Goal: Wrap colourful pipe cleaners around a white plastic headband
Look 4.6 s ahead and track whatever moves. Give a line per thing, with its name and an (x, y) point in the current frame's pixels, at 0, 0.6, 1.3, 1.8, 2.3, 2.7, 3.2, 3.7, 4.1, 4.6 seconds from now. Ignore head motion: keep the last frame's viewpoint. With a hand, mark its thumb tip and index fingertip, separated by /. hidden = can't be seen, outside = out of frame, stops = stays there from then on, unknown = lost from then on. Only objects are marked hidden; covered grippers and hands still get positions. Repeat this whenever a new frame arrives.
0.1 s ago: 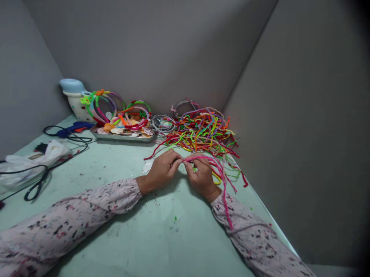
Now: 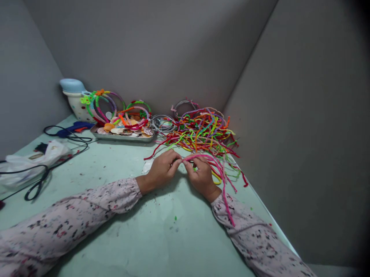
pink pipe cleaner: (215, 162) (214, 159) (213, 158) (213, 158) (212, 158) (212, 158) (212, 158) (212, 157) (212, 157) (197, 148)

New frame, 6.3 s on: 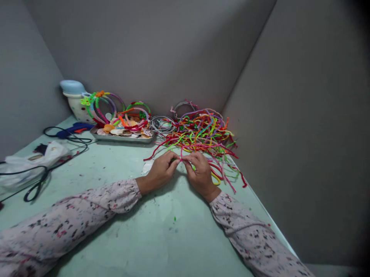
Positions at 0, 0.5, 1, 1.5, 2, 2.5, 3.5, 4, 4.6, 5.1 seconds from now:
pink pipe cleaner: (182, 151) (182, 156) (181, 158) (181, 159) stops

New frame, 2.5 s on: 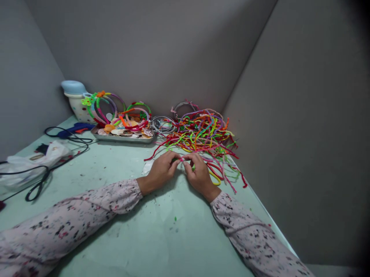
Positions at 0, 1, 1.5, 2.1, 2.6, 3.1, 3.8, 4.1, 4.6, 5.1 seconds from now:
pink pipe cleaner: (182, 159) (182, 160) (181, 162) (181, 162) (180, 161) (178, 161) (177, 159) stops
white plastic headband: (188, 162) (189, 162) (188, 162) (188, 161) (187, 161) (186, 159) (184, 156) (183, 152) stops
left hand: (179, 161)/(182, 160) (179, 161)/(181, 162) (179, 162)/(181, 163) (179, 161)/(181, 163) (180, 162)/(182, 161) (176, 156)/(177, 157) (172, 152)/(174, 152) (171, 150)/(172, 151) stops
right hand: (186, 162)/(183, 159) (187, 162)/(184, 160) (187, 162)/(184, 160) (187, 162)/(184, 160) (186, 162)/(184, 159) (185, 163)/(183, 159) (183, 168)/(182, 165) (181, 170)/(180, 168) (177, 176)/(176, 174) (178, 175)/(178, 172)

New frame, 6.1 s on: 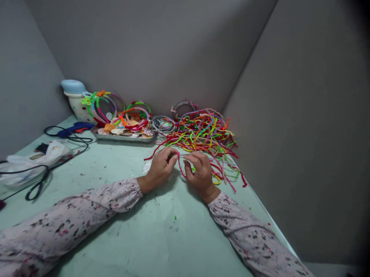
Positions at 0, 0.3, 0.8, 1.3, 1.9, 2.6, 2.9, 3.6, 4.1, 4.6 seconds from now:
pink pipe cleaner: (179, 165) (179, 160) (180, 158) (180, 158) (190, 167) (192, 179) (192, 179) (197, 165) (200, 161) (201, 157)
white plastic headband: (185, 156) (185, 157) (186, 157) (185, 157) (184, 151) (186, 160) (187, 161) stops
right hand: (187, 162)/(184, 158) (181, 166)/(182, 164) (182, 164)/(181, 166) (183, 163)/(183, 167) (175, 173)/(171, 169) (184, 162)/(180, 159) (184, 163)/(180, 160) stops

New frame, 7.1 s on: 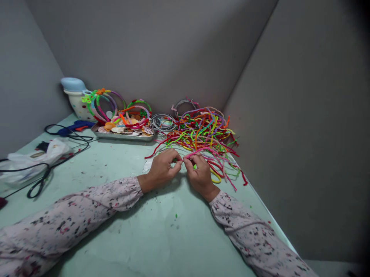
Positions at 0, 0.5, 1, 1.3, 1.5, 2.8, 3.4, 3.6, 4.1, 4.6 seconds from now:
pink pipe cleaner: (199, 152) (192, 148) (191, 149) (191, 149) (191, 150) (187, 149) (186, 149) (185, 149) stops

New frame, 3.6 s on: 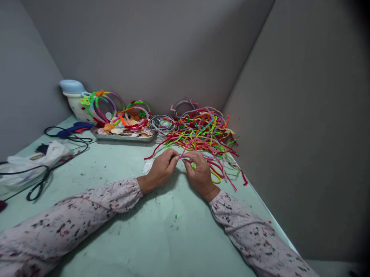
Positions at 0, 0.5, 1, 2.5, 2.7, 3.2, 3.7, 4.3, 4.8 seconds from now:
pink pipe cleaner: (184, 150) (182, 149) (181, 150) (180, 155) (180, 156) stops

